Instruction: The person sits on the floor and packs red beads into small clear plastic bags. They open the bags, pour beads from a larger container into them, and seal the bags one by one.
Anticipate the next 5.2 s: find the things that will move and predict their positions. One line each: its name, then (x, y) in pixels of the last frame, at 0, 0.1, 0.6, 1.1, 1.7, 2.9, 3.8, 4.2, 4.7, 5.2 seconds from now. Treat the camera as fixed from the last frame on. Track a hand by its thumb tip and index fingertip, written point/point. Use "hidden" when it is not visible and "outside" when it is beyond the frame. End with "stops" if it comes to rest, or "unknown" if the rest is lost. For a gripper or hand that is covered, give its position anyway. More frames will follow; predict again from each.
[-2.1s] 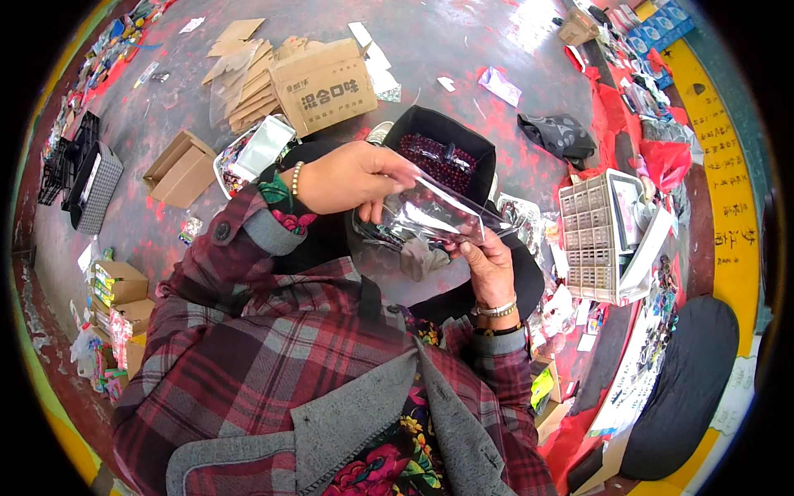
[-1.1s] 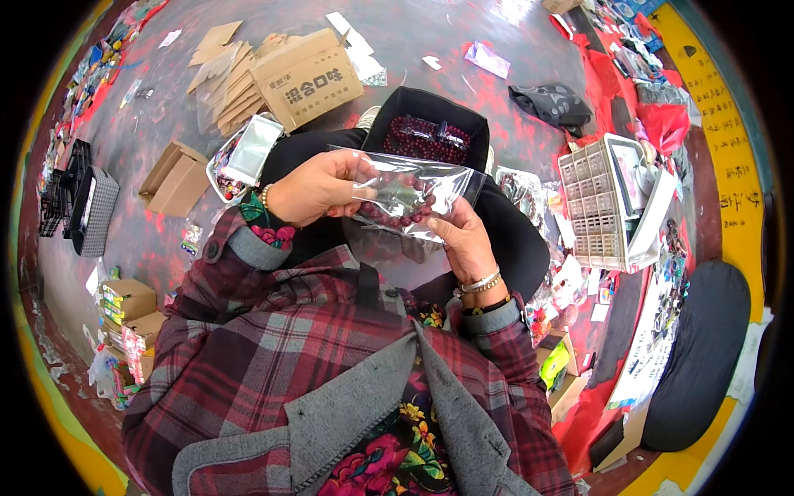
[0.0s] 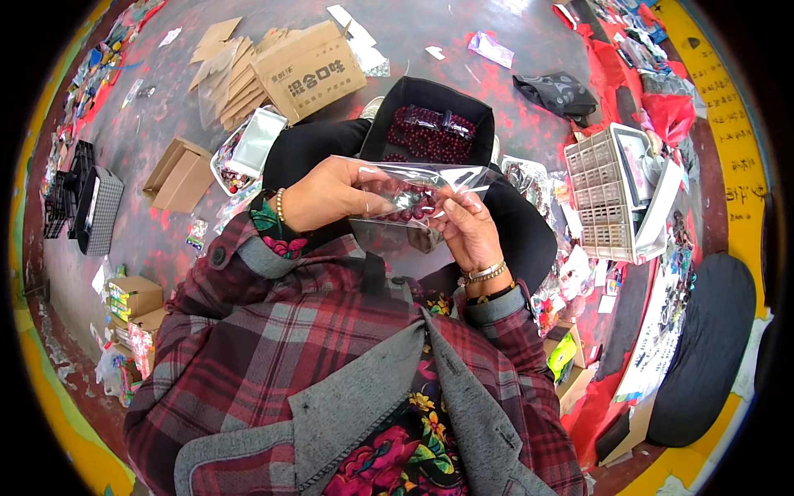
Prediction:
clear plastic bag: (419, 193) (419, 193) (373, 194) (320, 247) (336, 237) (336, 237) (336, 237) (316, 226) (325, 204) (317, 202)
large-bead red bracelet: (407, 201) (406, 201) (297, 150) (341, 185) (346, 190) (368, 183) (362, 186) (308, 157) (240, 196) (255, 213)
left hand: (392, 200)/(402, 190) (389, 197)/(389, 199) (279, 130)/(291, 141) (317, 163)/(334, 174) (324, 174)/(338, 185) (323, 176)/(339, 172) (328, 175)/(343, 171) (271, 154)/(291, 144) (212, 194)/(226, 184) (236, 207)/(246, 199)
right hand: (450, 203)/(447, 190) (452, 202)/(448, 192) (415, 198)/(416, 196) (344, 222)/(339, 227) (358, 200)/(369, 175) (407, 172)/(403, 167) (410, 168)/(391, 178) (362, 205)/(357, 208) (395, 196)/(388, 195) (398, 186)/(403, 169)

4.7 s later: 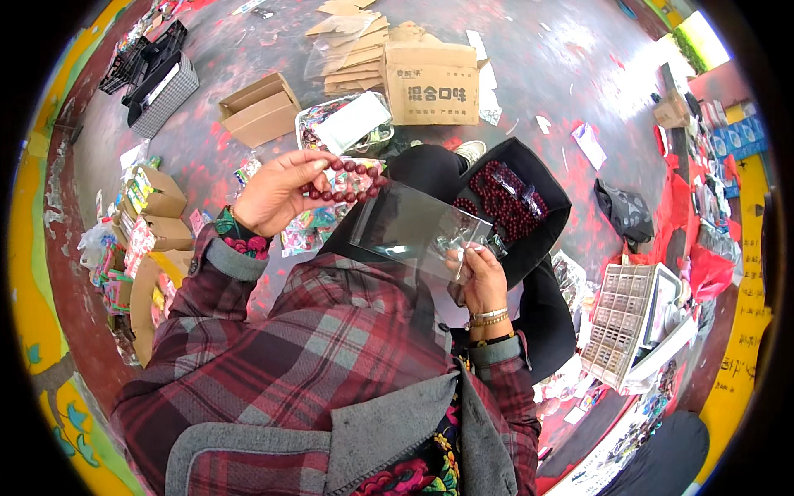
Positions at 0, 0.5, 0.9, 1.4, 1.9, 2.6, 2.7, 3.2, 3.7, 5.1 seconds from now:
clear plastic bag: (418, 231) (414, 226) (394, 215) (391, 216) (396, 212) (426, 213) (434, 212) (428, 225) (437, 240) (506, 273)
large-bead red bracelet: (345, 180) (345, 200) (346, 202) (349, 203) (361, 210) (402, 202) (411, 196) (418, 223) hidden (489, 264)
left hand: (318, 161)/(336, 159) (329, 184)/(341, 181) (330, 184)/(342, 180) (333, 183)/(345, 182) (352, 184)/(364, 184) (403, 180)/(413, 178) (410, 173)/(419, 166) (421, 200)/(427, 201) (461, 192)/(464, 192) (468, 266)/(481, 258)
right hand: (470, 249)/(464, 245) (479, 244)/(489, 231) (396, 241)/(381, 223) (398, 238)/(398, 233) (395, 246)/(396, 235) (413, 246)/(413, 231) (419, 240)/(420, 227) (426, 244)/(428, 229) (446, 236)/(448, 221) (530, 269)/(526, 265)

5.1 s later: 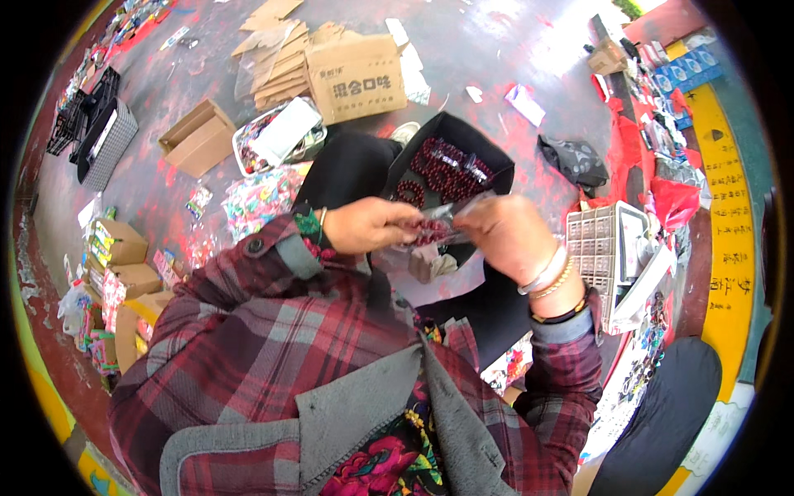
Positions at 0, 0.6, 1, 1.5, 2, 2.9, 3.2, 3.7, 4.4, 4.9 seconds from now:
clear plastic bag: (434, 231) (437, 237) (434, 242) (440, 235) (442, 232) (437, 245) (444, 237) (423, 189) (433, 199) (432, 194)
large-bead red bracelet: (428, 232) (429, 242) (439, 248) (437, 242) (442, 236) (433, 257) (437, 250) (417, 200) (430, 205) (435, 188)
left hand: (409, 238)/(421, 229) (419, 254)/(438, 242) (421, 252)/(445, 241) (428, 251)/(445, 241) (424, 249)/(441, 241) (436, 258)/(453, 257) (435, 245)/(450, 244) (416, 183)/(426, 184) (425, 194)/(443, 192) (426, 194)/(439, 182)
right hand: (468, 227)/(464, 224) (452, 240)/(454, 224) (462, 229)/(452, 217) (457, 225)/(446, 213) (479, 217)/(468, 201) (464, 232)/(460, 222) (472, 213)/(468, 202) (438, 229)/(434, 221) (442, 238)/(440, 235) (455, 226)/(450, 223)

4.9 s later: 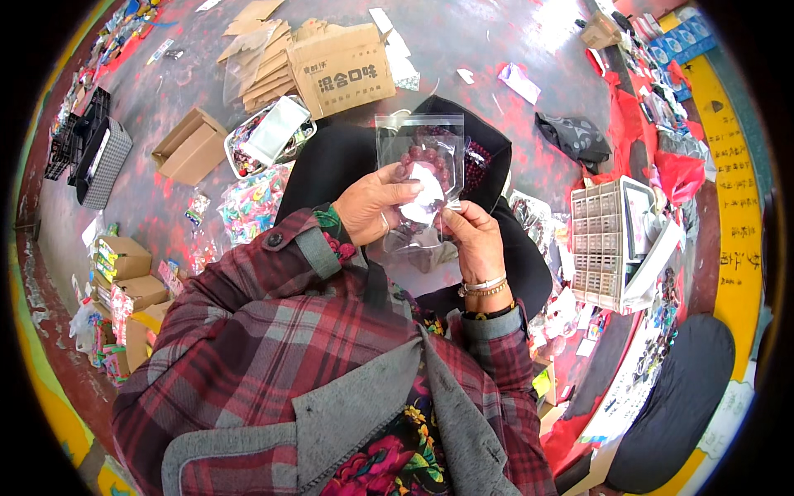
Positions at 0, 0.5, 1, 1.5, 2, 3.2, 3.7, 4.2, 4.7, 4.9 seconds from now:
clear plastic bag: (421, 181) (420, 170) (421, 179) (415, 168) (423, 177) (407, 202) (420, 184) (401, 194) stops
large-bead red bracelet: (423, 174) (417, 163) (418, 177) (407, 164) (425, 175) (406, 206) (418, 189) (398, 193) (402, 189) (402, 197)
left hand: (412, 181)/(428, 167) (422, 184)/(425, 153) (407, 175)/(419, 159) (387, 177)/(409, 146) (405, 178)/(418, 155) (390, 201)/(406, 181) (393, 192)/(414, 163) (385, 165)/(402, 158) (375, 157)/(394, 148) (376, 152)/(399, 146)
right hand: (448, 212)/(443, 210) (421, 223)/(421, 213) (436, 217)/(439, 214) (452, 210)/(450, 204) (445, 211)/(437, 211) (457, 217)/(427, 225) (446, 221)/(437, 218) (428, 224)/(421, 222) (424, 225)/(417, 223) (421, 232)/(411, 230)

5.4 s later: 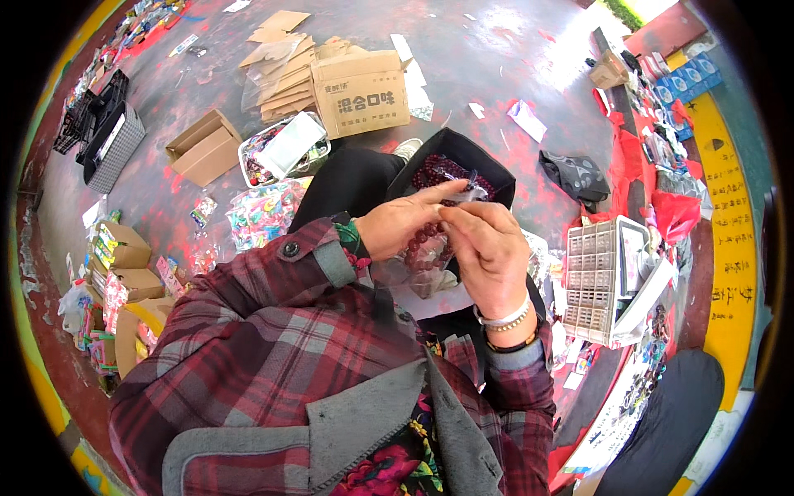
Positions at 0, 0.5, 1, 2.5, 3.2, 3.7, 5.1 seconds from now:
clear plastic bag: (428, 238) hidden hidden (377, 192) (367, 177) (368, 183) (375, 198)
large-bead red bracelet: (428, 247) hidden hidden (383, 202) (371, 181) (373, 186) (380, 200)
left hand: (439, 207)/(460, 187) (455, 241)/(480, 209) (451, 246)/(466, 233) (354, 139)/(389, 141) (336, 128)/(369, 127) (338, 130)/(371, 127) (344, 137)/(381, 136)
right hand: (456, 227)/(452, 213) (461, 248)/(457, 225) (467, 238)/(465, 230) (456, 233)/(457, 233) (416, 231)/(414, 234) (401, 241)/(399, 238) (424, 262)/(418, 273)

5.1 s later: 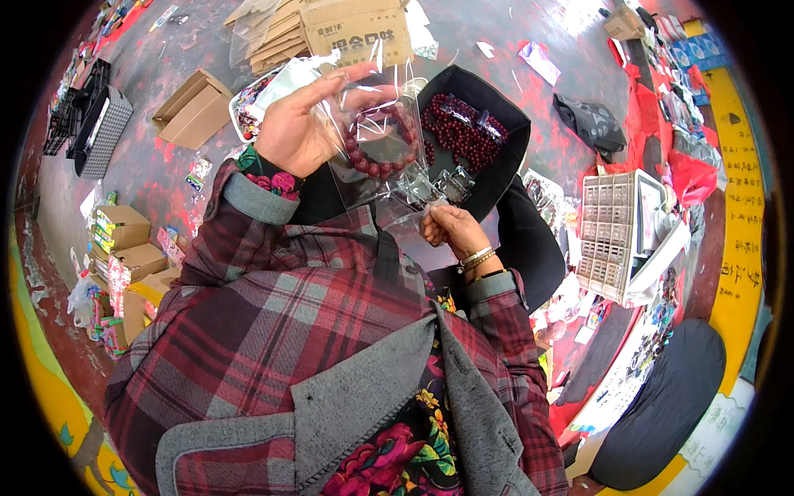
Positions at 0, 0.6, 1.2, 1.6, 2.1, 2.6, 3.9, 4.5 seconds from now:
clear plastic bag: (375, 139) (383, 141) (390, 144) (391, 141) (391, 141) (404, 156) (445, 175) (445, 117)
large-bead red bracelet: (381, 141) (389, 146) (395, 154) (396, 154) (396, 153) (410, 176) (439, 194) (449, 114)
left hand: (334, 73)/(378, 69) (347, 79)/(390, 76) (356, 84)/(398, 83) (360, 84)/(401, 86) (358, 82)/(400, 81) (379, 98)/(426, 105) (425, 117)/(441, 136) (380, 81)/(410, 80)
right hand: (434, 208)/(428, 220) (438, 252)/(432, 226) (431, 236)/(424, 221) (412, 244)/(409, 214) (451, 200)/(431, 193) (476, 176)/(466, 154) (503, 143)/(485, 140) (468, 163)/(462, 157)

